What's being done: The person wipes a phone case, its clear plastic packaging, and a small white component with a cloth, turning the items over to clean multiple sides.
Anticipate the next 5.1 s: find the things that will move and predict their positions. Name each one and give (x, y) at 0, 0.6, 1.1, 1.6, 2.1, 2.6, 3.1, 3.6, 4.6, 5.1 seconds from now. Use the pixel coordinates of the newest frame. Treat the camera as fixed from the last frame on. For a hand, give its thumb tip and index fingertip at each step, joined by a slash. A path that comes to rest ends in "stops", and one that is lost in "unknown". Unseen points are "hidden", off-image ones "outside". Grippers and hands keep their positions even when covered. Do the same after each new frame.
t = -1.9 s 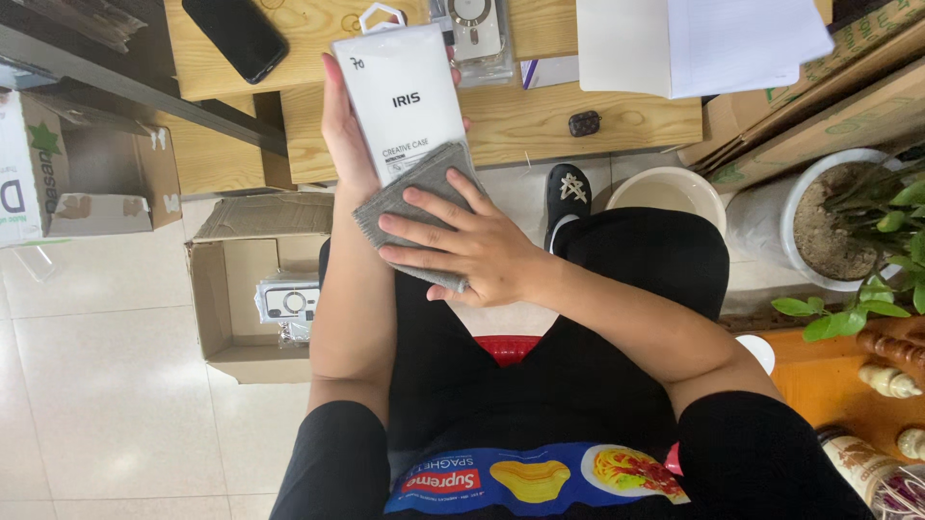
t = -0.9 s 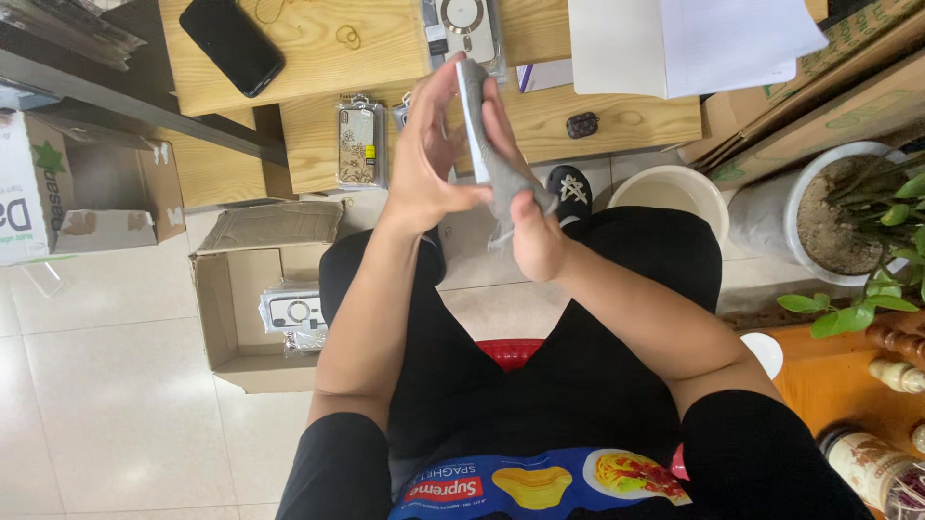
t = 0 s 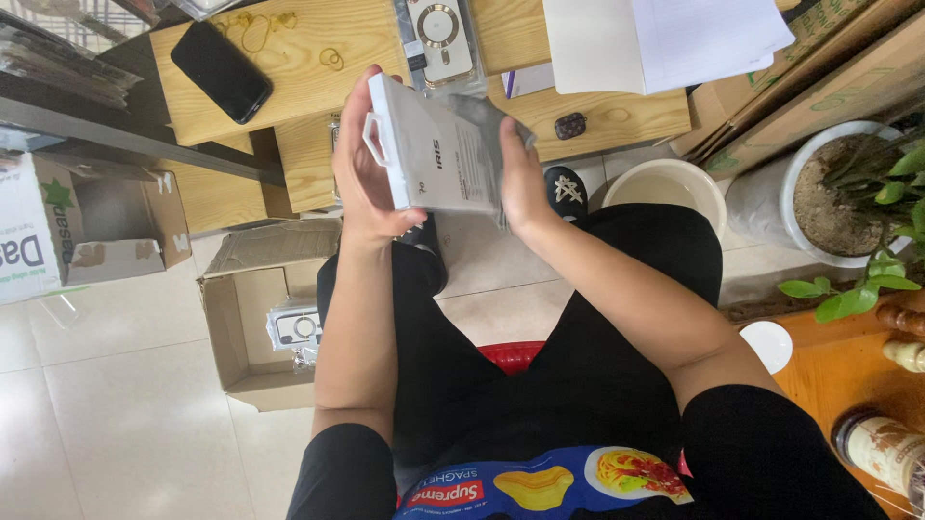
gray cleaning cloth: (488, 144) (475, 137) (485, 133) (505, 128) (483, 140) (478, 128) (506, 140) (468, 156) (439, 185) (500, 148)
packaged dark blue phone case with white IRIS back: (438, 152) (459, 163) (433, 147) (444, 138) (468, 168) (415, 144) (374, 116) (385, 133) (394, 130) (361, 136)
left hand: (419, 221)/(369, 87) (490, 230)/(440, 105) (424, 229)/(359, 94) (441, 205)/(376, 84) (493, 227)/(450, 108) (386, 215)/(334, 83) (270, 134)/(305, 78) (307, 137)/(371, 98) (312, 135)/(370, 99) (267, 138)/(364, 88)
right hand: (511, 127)/(511, 126) (490, 180)/(463, 103) (477, 142)/(471, 92) (524, 154)/(485, 95) (494, 183)/(473, 100) (476, 144)/(473, 94) (531, 139)/(522, 107) (455, 234)/(438, 161) (439, 274)/(407, 203) (534, 133)/(533, 139)

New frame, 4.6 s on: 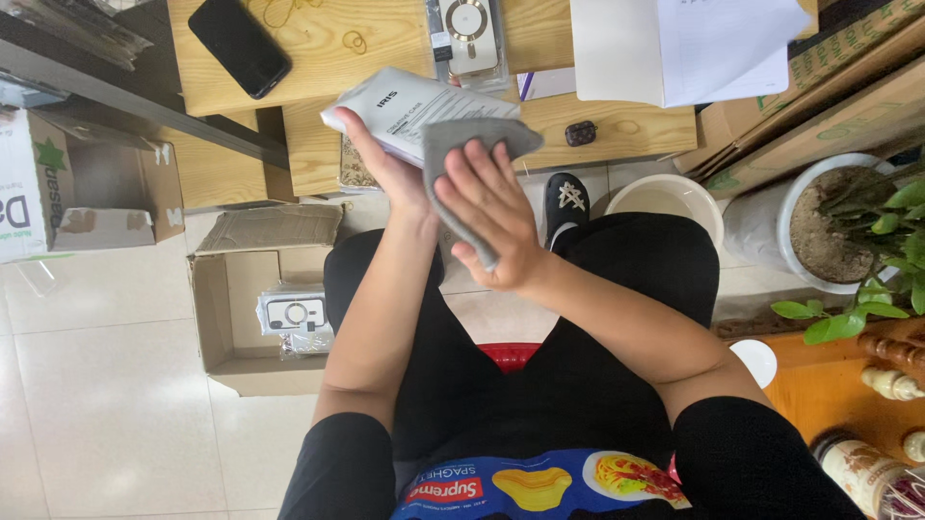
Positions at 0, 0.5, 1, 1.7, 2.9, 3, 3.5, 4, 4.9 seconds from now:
gray cleaning cloth: (470, 173) (523, 144) (512, 94) (442, 199) (537, 92) (538, 88) (508, 166) (506, 103) (457, 176)
packaged dark blue phone case with white IRIS back: (422, 116) (393, 117) (499, 174) (423, 126) (517, 161) (520, 157) (435, 122) (487, 172) (376, 111)
left hand: (343, 111)/(398, 82) (299, 109)/(402, 69) (469, 136)/(515, 112) (357, 90)/(455, 76) (526, 205)/(511, 90) (530, 210)/(519, 98) (398, 142)/(400, 59) (471, 123)/(491, 78) (314, 84)/(397, 55)
right hand: (461, 263)/(436, 189) (562, 132)/(555, 139) (494, 186)/(466, 101) (443, 291)/(400, 242) (549, 139)/(540, 55) (552, 124)/(552, 45) (505, 134)/(490, 128) (516, 171)/(489, 104) (476, 210)/(445, 197)

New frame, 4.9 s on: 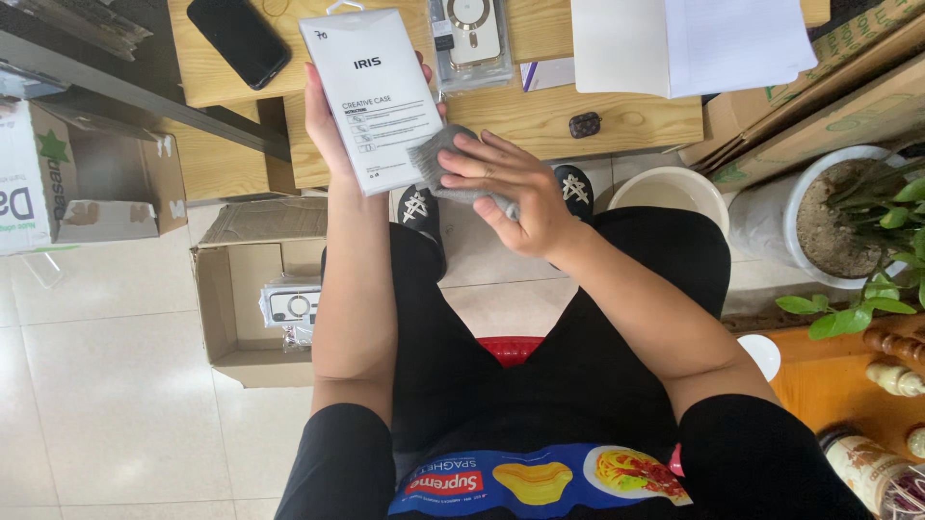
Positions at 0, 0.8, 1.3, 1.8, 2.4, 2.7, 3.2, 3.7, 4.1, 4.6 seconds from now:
gray cleaning cloth: (457, 168) (539, 93) (505, 155) (487, 153) (472, 148) (544, 78) (602, 59) (615, 52) (622, 56) (607, 62)
packaged dark blue phone case with white IRIS back: (374, 101) (484, 118) (355, 74) (453, 121) (474, 140) (517, 170) (489, 125) (475, 1) outside (487, 13)
left hand: (311, 74)/(396, 44) (432, 99)/(448, 88) (288, 74)/(324, 42) (434, 92)/(446, 108) (422, 107)/(482, 104) (487, 136)/(530, 119) (424, 107)/(445, 99) outside (484, 32)/outside (492, 89)/outside
right hand: (475, 202)/(445, 189) (549, 115)/(531, 55) (551, 141)/(514, 157) (492, 174)/(463, 132) (441, 231)/(416, 177) (511, 143)/(508, 71) (670, 29)/(651, 29) (702, 26)/(656, 12) (714, 21)/outside (705, 19)/outside

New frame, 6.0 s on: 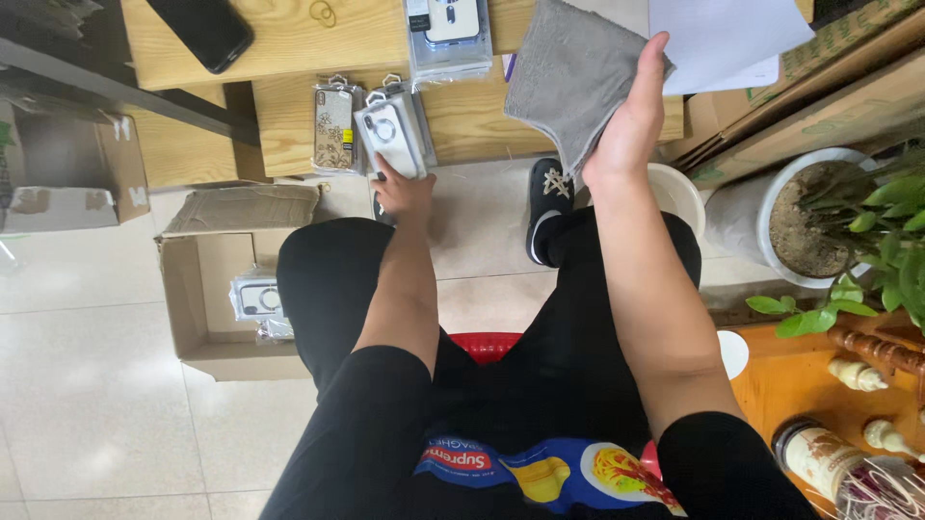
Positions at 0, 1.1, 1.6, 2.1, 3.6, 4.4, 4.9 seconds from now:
gray cleaning cloth: (575, 79) (719, 264) (601, 326) (566, 353) (523, 346) (539, 325) (581, 287)
packaged light blue phone case with white IRIS back: (392, 140) (461, 256) (541, 262) (500, 324) (510, 371) (514, 365) (505, 335)
left hand: (432, 180)/(370, 153) (520, 356)/(429, 262) (553, 346)/(473, 279) (452, 338)/(510, 305) (473, 362)/(544, 367) (482, 356)/(554, 372) (466, 362)/(544, 339)
right hand: (668, 50)/(605, 33) (781, 266)/(742, 245) (637, 320)/(612, 298) (562, 359)/(546, 307) (499, 439)/(477, 356) (521, 402)/(501, 322) (620, 309)/(591, 265)

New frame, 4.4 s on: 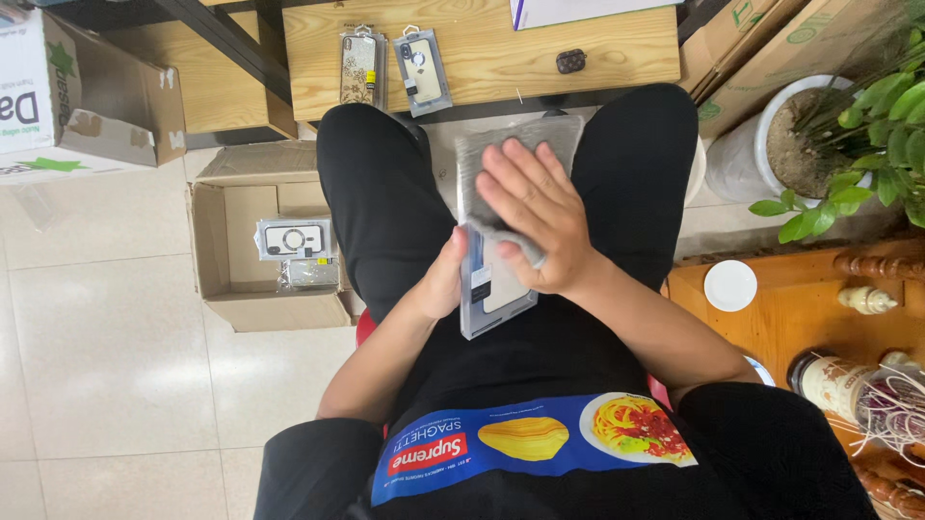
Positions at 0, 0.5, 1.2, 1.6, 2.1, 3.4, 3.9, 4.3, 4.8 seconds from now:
gray cleaning cloth: (513, 181) (562, 166) (471, 216) (472, 229) (498, 155) (481, 172) (491, 177) (527, 182) (505, 169)
packaged light blue phone case with white IRIS back: (496, 246) (485, 214) (465, 169) (423, 140) (484, 205) (443, 189) (440, 193) (448, 182) (483, 215)
left hand: (460, 223)/(534, 243) (444, 226)/(523, 212) (400, 154)/(473, 178) (352, 138)/(428, 100) (462, 177)/(500, 144) (483, 272)/(457, 151) (461, 274)/(429, 152) (444, 237)/(415, 139) (487, 284)/(478, 173)
right hand: (498, 260)/(476, 183) (600, 180)/(572, 146) (450, 300)/(423, 237) (501, 281)/(449, 247) (517, 246)/(473, 148) (476, 248)/(459, 153) (484, 212)/(489, 144) (552, 182)/(512, 185) (529, 176)/(493, 117)

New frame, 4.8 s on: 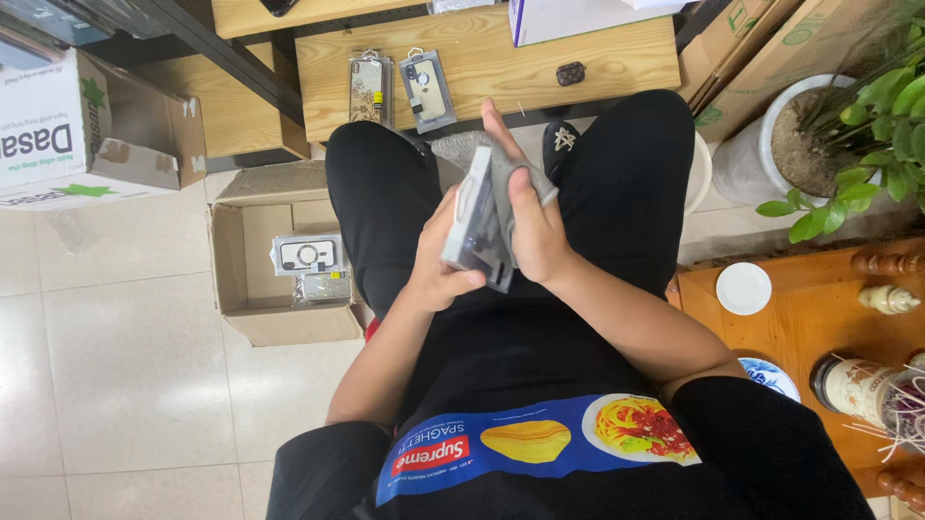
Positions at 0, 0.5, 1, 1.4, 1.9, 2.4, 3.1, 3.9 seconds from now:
gray cleaning cloth: (499, 173) (502, 179) (491, 249) (540, 184) (507, 241) (526, 237) (509, 213) (528, 173)
packaged light blue phone case with white IRIS back: (481, 220) (463, 228) (405, 180) (465, 218) (409, 175) (423, 173) (425, 175) (474, 195)
left hand: (487, 287)/(476, 180) (403, 202)/(429, 173) (347, 159)/(390, 149) (406, 182)/(435, 165) (338, 154)/(374, 162) (352, 155)/(402, 140) (366, 169)/(395, 148) (486, 201)/(449, 135)
right hand: (522, 179)/(486, 126) (517, 217)/(479, 165) (515, 282)/(470, 254) (570, 193)/(506, 145) (528, 260)/(480, 229) (549, 240)/(498, 204) (525, 230)/(490, 187) (555, 233)/(519, 165)

